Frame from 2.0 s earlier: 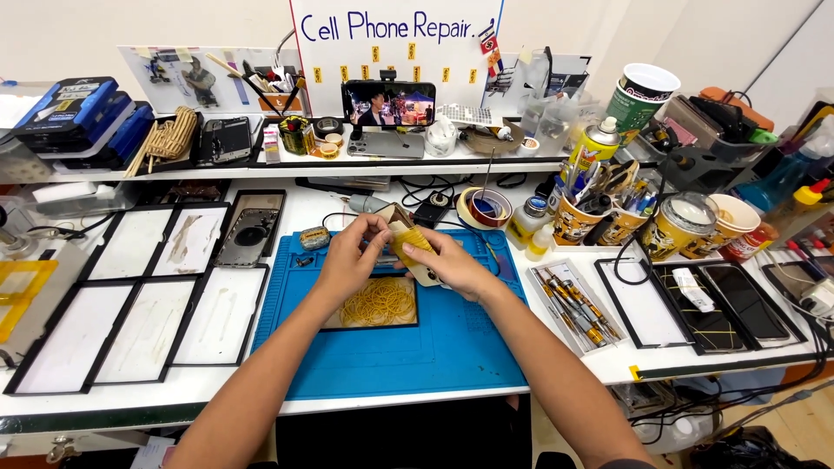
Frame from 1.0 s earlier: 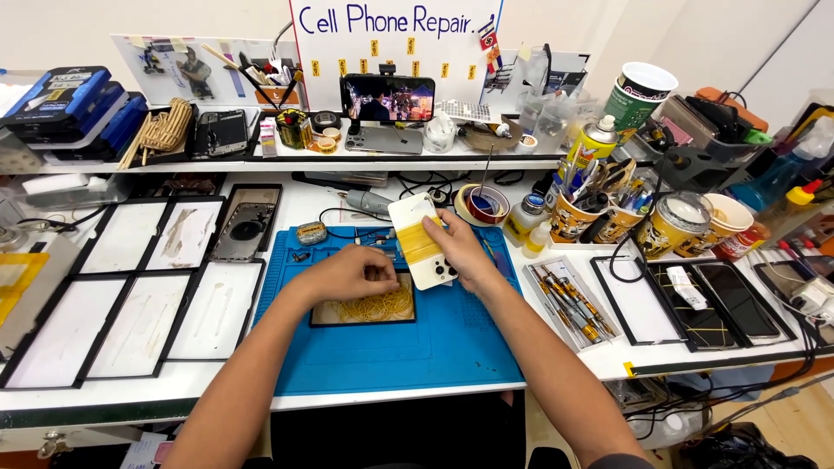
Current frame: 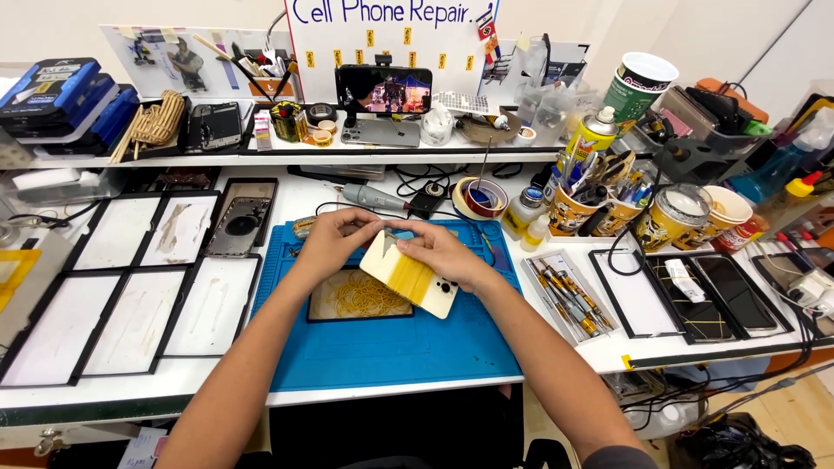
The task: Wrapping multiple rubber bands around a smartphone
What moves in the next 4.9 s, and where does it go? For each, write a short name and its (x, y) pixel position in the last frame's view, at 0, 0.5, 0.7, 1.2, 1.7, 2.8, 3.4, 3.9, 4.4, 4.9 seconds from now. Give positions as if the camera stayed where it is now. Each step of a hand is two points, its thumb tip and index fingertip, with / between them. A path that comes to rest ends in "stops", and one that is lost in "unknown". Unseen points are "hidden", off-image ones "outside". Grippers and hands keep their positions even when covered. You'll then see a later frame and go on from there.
white smartphone wrapped in yellow bands: (409, 276) (408, 280) (409, 280) (421, 250) (427, 241) (413, 265) (413, 247) (413, 245) (417, 245) (408, 242)
left hand: (378, 226)/(381, 221) (381, 223)/(381, 216) (385, 225)/(386, 221) (379, 212)/(372, 238) (394, 233)/(380, 260) (394, 234)/(398, 230) (381, 222)/(382, 201) (383, 223)/(380, 210) (378, 219)/(373, 205) (389, 229)/(382, 209)
right hand: (404, 243)/(393, 223) (394, 252)/(384, 230) (396, 251)/(387, 241) (416, 221)/(412, 229) (425, 207)/(422, 220) (407, 236)/(403, 229) (413, 218)/(413, 208) (418, 215)/(420, 211) (421, 214)/(425, 212) (414, 218)/(418, 211)

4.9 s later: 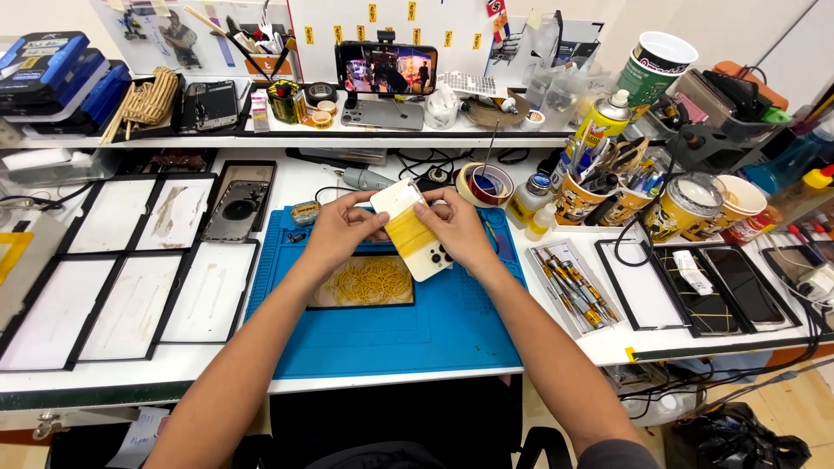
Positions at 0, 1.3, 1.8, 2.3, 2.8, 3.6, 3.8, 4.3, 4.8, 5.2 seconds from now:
white smartphone wrapped in yellow bands: (410, 231) (415, 224) (415, 225) (418, 221) (421, 213) (421, 215) (421, 216) (421, 215) (424, 217) (403, 272)
yellow rubber band: hidden hidden hidden hidden hidden hidden hidden (394, 271) (397, 257) (380, 221)
left hand: (390, 218)/(383, 197) (389, 219)/(380, 181) (390, 218)/(380, 181) (391, 219)/(379, 176) (392, 216)/(391, 201) (393, 280)/(391, 273) (392, 288)/(391, 276) (392, 272)/(396, 268) (392, 260)/(401, 247) (378, 211)/(375, 198)
right hand: (416, 206)/(421, 198) (421, 206)/(421, 196) (419, 208)/(424, 196) (423, 201)/(433, 189) (430, 193)/(442, 181) (428, 197)/(436, 180) (429, 197)/(437, 180) (430, 197)/(437, 180) (430, 198)/(427, 189) (394, 247)/(387, 230)

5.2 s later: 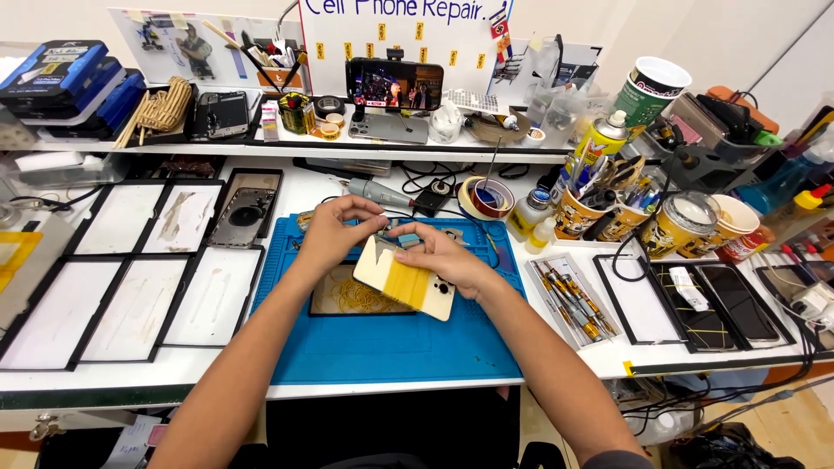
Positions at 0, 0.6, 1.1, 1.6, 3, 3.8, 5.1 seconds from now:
white smartphone wrapped in yellow bands: (405, 280) (406, 282) (420, 248) (421, 244) (427, 256) (424, 232) (426, 230)
yellow rubber band: (384, 229) (389, 234) (400, 218) (405, 222) (411, 232) (413, 211) (414, 217)
left hand: (382, 220)/(380, 207) (391, 225)/(390, 214) (390, 220)/(388, 211) (393, 224)/(393, 216) (406, 232)/(406, 238) (389, 219)/(380, 195) (393, 229)/(384, 195)
right hand: (397, 255)/(391, 238) (397, 255)/(381, 239) (418, 226)/(411, 216) (419, 218)/(417, 209) (422, 232)/(416, 226) (434, 208)/(437, 196) (437, 204)/(444, 198)

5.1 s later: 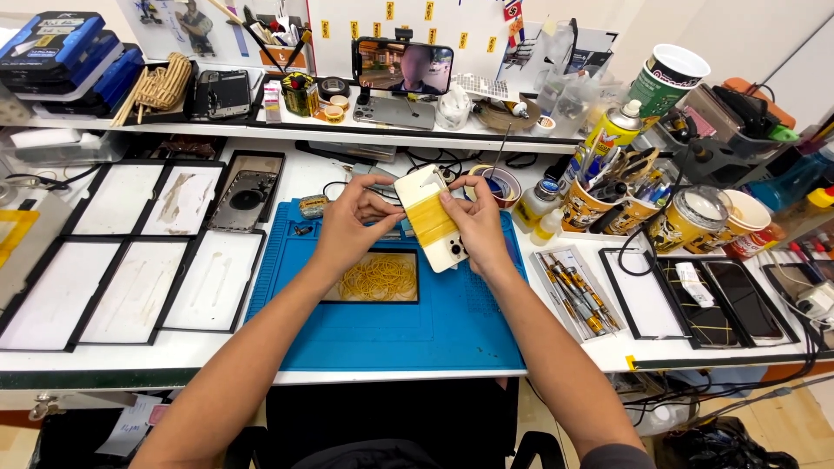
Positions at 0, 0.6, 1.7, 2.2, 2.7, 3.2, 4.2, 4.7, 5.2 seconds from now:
white smartphone wrapped in yellow bands: (431, 219) (433, 214) (424, 224) (426, 224) (425, 226) (424, 228) (428, 232) (428, 233) (413, 266)
yellow rubber band: hidden hidden hidden hidden hidden hidden hidden (382, 264) (386, 215)
left hand: (398, 216)/(389, 182) (387, 243)/(392, 234) (392, 256)/(395, 250) (389, 247)/(393, 245) (384, 235)/(394, 228) (383, 235)/(393, 230) (389, 251)/(386, 244) (380, 256)/(385, 253) (366, 207)/(380, 187)
right hand: (443, 192)/(451, 186) (445, 196)/(441, 193) (432, 204)/(431, 198) (436, 201)/(434, 197) (434, 204)/(432, 199) (431, 204)/(428, 200) (440, 200)/(435, 199) (437, 200)/(432, 199) (409, 230)/(402, 218)

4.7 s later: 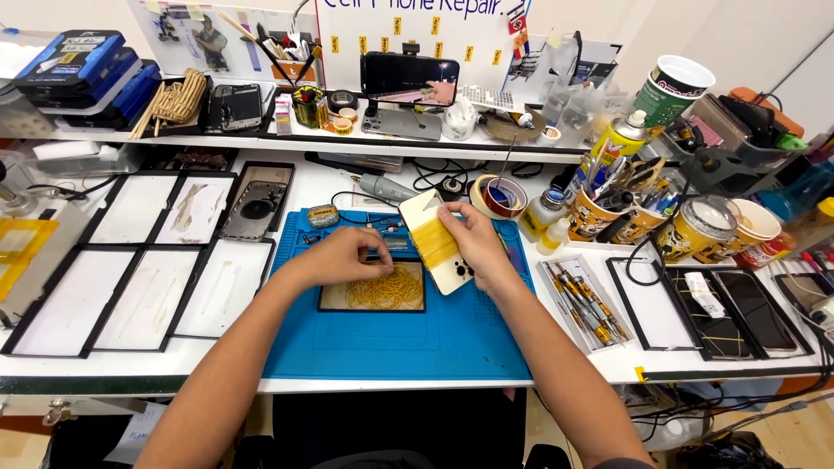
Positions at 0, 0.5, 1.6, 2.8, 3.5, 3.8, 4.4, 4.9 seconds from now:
white smartphone wrapped in yellow bands: (435, 242) (420, 275) (429, 271) (423, 246) (425, 241) (424, 238) (429, 238) (431, 234)
yellow rubber band: (390, 274) (394, 225) (398, 233) (408, 222) (413, 215) (412, 215) (416, 214) (420, 209)
left hand: (388, 266)/(393, 262) (374, 217)/(388, 197) (384, 211)/(381, 255) (392, 223)/(391, 202) (391, 229)/(389, 217) (387, 229)/(387, 220) (386, 232)/(389, 223) (390, 234)/(395, 213)
right hand: (445, 210)/(439, 209) (417, 240)/(410, 227) (426, 231)/(423, 231) (428, 222)/(426, 208) (433, 214)/(441, 199) (432, 215)/(444, 199) (437, 210)/(449, 199) (443, 205)/(456, 200)

